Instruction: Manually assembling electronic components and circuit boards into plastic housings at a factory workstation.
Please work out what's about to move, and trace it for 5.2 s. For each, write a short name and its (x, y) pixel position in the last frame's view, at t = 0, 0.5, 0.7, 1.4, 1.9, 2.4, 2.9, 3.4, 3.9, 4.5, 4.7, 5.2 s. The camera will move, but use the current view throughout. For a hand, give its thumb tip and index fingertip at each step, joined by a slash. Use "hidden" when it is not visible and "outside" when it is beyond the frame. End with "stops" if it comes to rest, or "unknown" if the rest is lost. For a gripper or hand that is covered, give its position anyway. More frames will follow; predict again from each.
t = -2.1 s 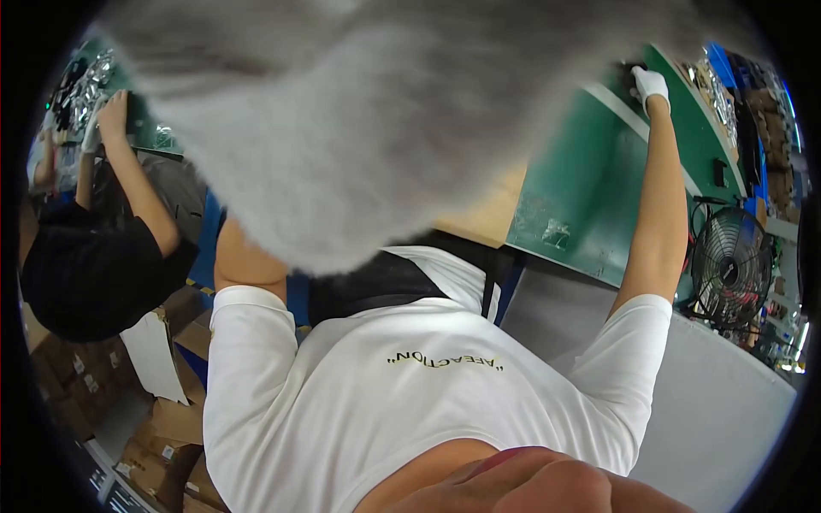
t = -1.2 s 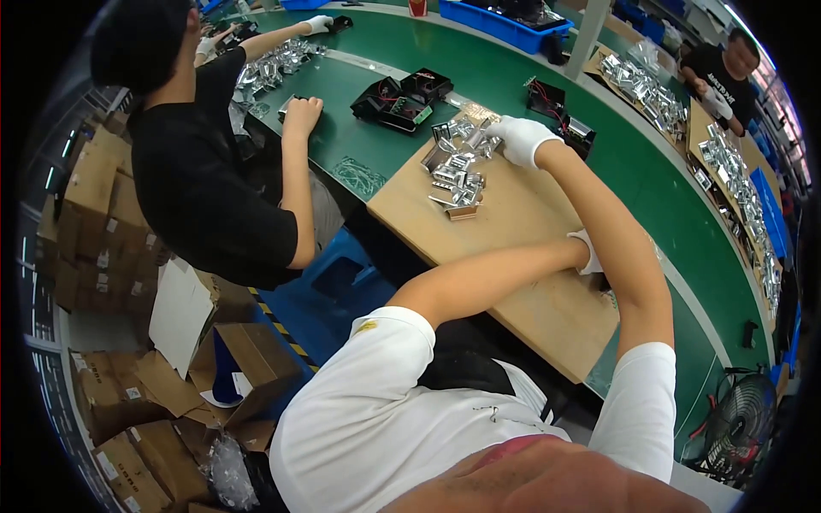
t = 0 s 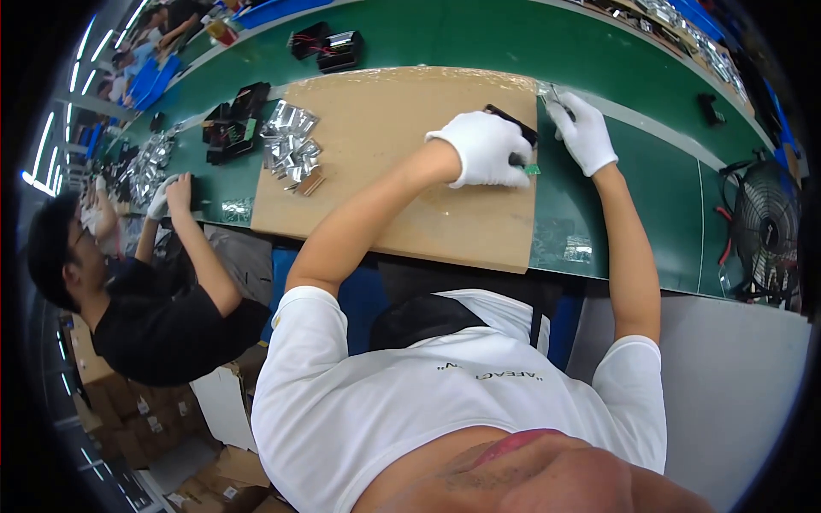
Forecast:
black plastic housing with wired circuit board: (511, 133) (498, 149) (497, 154) (494, 152) (501, 135) (503, 133) (520, 149) (524, 157) (526, 158) (522, 156) stops
silver reflector: (552, 99) (549, 105) (542, 106) (524, 124) (534, 162) (531, 128) (541, 99) (530, 104) (536, 101) (522, 106) (520, 99) (505, 92)
left hand: (531, 163)/(512, 155) (501, 106)/(499, 111) (509, 117)/(507, 117) (500, 117)/(499, 95) (488, 105)/(491, 77) (496, 104)/(495, 83) (511, 102)/(509, 81) (496, 128)/(502, 106) (515, 124)/(519, 92) (504, 127)/(510, 90) (504, 118)/(508, 87) (489, 108)/(489, 79)
right hand: (557, 108)/(554, 105) (550, 100)/(536, 99) (544, 102)/(527, 98) (530, 130)/(512, 129) (538, 161)/(541, 161) (535, 141)/(532, 144) (534, 99)/(521, 88) (529, 107)/(518, 103) (535, 102)/(524, 90) (531, 111)/(521, 96) (588, 56)/(587, 40) (622, 112)/(611, 95)

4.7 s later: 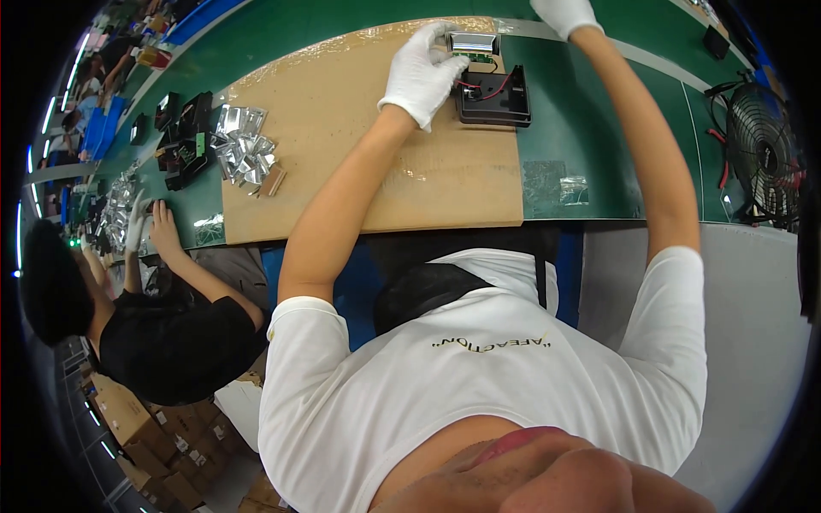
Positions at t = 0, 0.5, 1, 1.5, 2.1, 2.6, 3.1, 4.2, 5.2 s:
black plastic housing with wired circuit board: (494, 97) (476, 101) (501, 102) (501, 103) (504, 101) (490, 91) (470, 77) (477, 89) (487, 77)
silver reflector: (473, 42) (441, 41) (474, 44) (484, 58) (501, 54) (490, 57) (470, 48) (471, 59) (487, 56)
black plastic housing with wired circuit board: hidden (576, 31) (623, 113) stops
left hand: (461, 65)/(457, 32) (442, 58)/(435, 29) (454, 59)/(449, 23) (461, 64)/(461, 33) (508, 107)/(498, 69) (499, 112)/(470, 81) (486, 106)/(474, 65) (464, 92)/(467, 65) (483, 139)/(460, 69)
right hand: outside (588, 38)/(574, 22) (499, 68)/(488, 67) (483, 65)/(474, 38) (499, 72)/(489, 45) (499, 83)/(491, 59) (502, 89)/(495, 63) (520, 93)/(511, 70) (489, 94)/(490, 85)

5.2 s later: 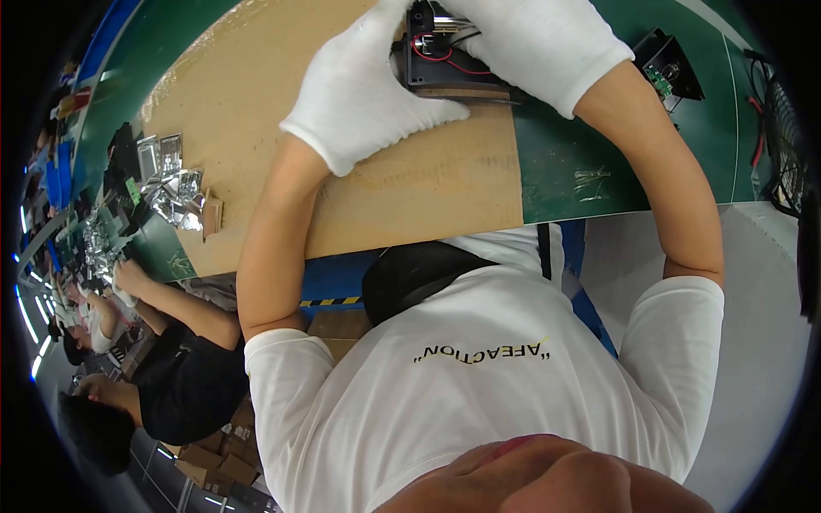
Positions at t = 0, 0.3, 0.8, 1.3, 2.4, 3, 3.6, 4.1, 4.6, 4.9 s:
black plastic housing with wired circuit board: (455, 58) (445, 75) outside stops
silver reflector: (449, 22) (429, 16) hidden hidden hidden hidden hidden hidden hidden hidden
black plastic housing with wired circuit board: hidden hidden hidden hidden (445, 68) (439, 74) (445, 87) (432, 84) stops
silver reflector: hidden hidden hidden hidden (151, 149) (502, 17) outside outside outside outside
left hand: (461, 110)/(414, 5) (447, 86)/outside outside (395, 14)/outside (421, 44)/(409, 6) (412, 48)/outside (387, 39)/(389, 29) (400, 31)/outside (402, 37)/outside (394, 27)/outside
right hand: (464, 38)/(464, 25) (483, 9)/(465, 5) unknown

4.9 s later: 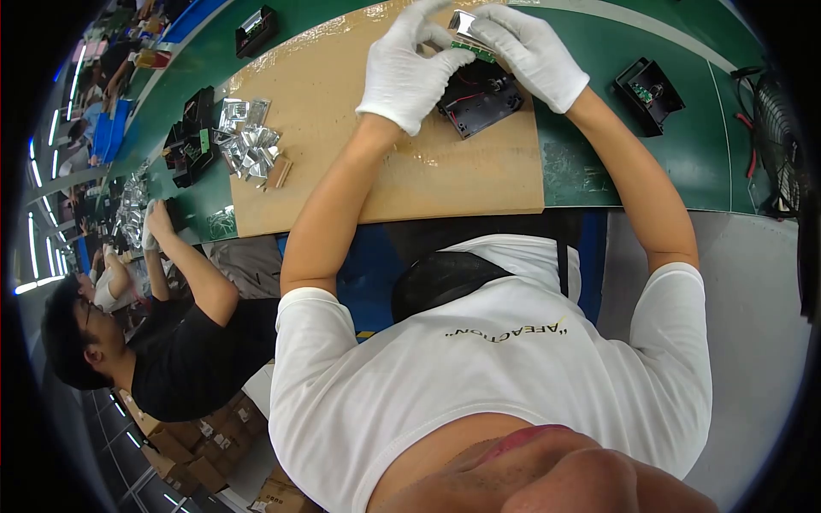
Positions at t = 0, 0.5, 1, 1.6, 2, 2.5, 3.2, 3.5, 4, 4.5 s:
black plastic housing with wired circuit board: (481, 100) (473, 99) (472, 100) (470, 104) (463, 110) (465, 80) (494, 88) (505, 92) stops
silver reflector: (471, 28) (433, 29) (442, 42) (453, 52) (453, 62) (465, 55) (500, 53) (501, 54) stops
left hand: (458, 53)/(439, 8) (443, 61)/(407, 27) (429, 64)/(408, 30) (435, 76)/(425, 37) (441, 89)/(428, 39) (478, 117)/(437, 53) (495, 111)/(462, 58) (508, 114)/(486, 70) (501, 118)/(479, 93) (507, 120)/(483, 95)
right hand: (470, 23)/(460, 28) (475, 60)/(459, 56) (478, 62)/(462, 55) (478, 61)/(457, 39) (465, 57)/(450, 46) (484, 53)/(466, 40) (521, 82)/(508, 54) (521, 77)/(509, 51) (529, 83)/(514, 56) (532, 85)/(518, 57)

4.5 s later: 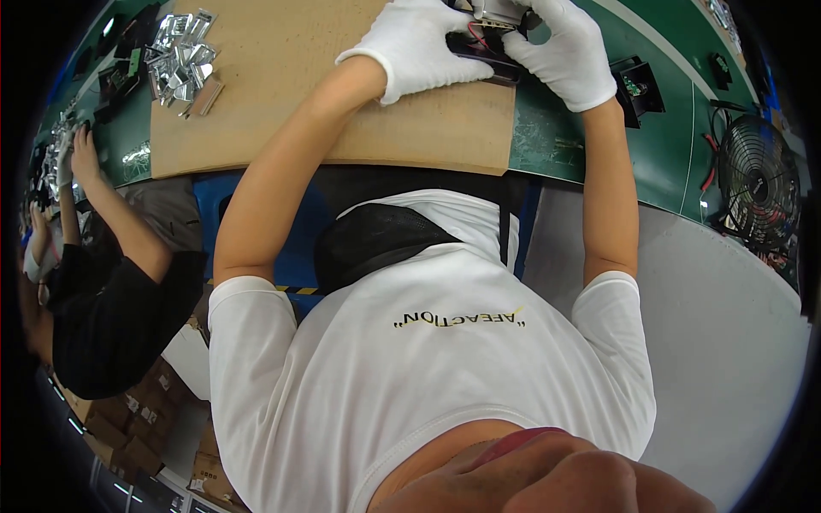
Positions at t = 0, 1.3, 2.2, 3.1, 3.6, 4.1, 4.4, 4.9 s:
black plastic housing with wired circuit board: (489, 49) (486, 47) (480, 48) (489, 43) (489, 42) (469, 50) (465, 55) (480, 53)
left hand: (485, 72)/(461, 42) (485, 73)/(446, 22) (455, 33)/(441, 6) (489, 66)/(465, 13) (487, 62)/(463, 6) (474, 67)/(455, 9) (469, 70)/(447, 9) (475, 58)/outside
right hand: (517, 46)/(511, 15) (522, 37)/(514, 8) (514, 36)/(507, 11) (518, 37)/(510, 11) (524, 38)/(519, 19) (489, 46)/(491, 41) (498, 22)/(506, 19) (510, 30)/(518, 28)

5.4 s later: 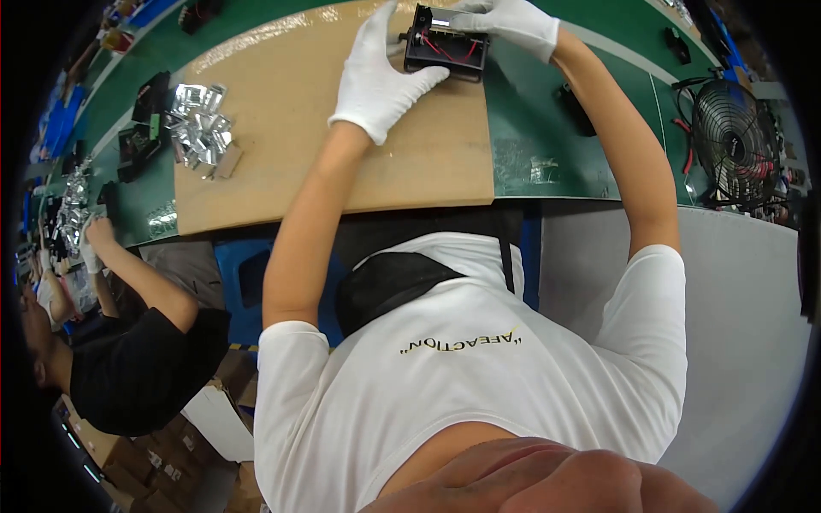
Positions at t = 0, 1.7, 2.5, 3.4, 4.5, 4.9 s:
black plastic housing with wired circuit board: (446, 46) outside stops
silver reflector: (445, 19) hidden outside stops
black plastic housing with wired circuit board: hidden outside (445, 21) (424, 35) (407, 56) (406, 58)
silver reflector: hidden hidden (214, 88) (484, 13) (437, 9) (425, 16)
left hand: (438, 71)/(400, 22) (229, 29)/outside (415, 20)/(420, 27) (422, 46)/(392, 49) (403, 33)/(404, 21) (391, 25)/(390, 17)
right hand: (442, 19)/(435, 26) outside (226, 79)/(221, 83) (508, 17)/(499, 13) (450, 8)/(435, 12) (445, 15)/(425, 21)

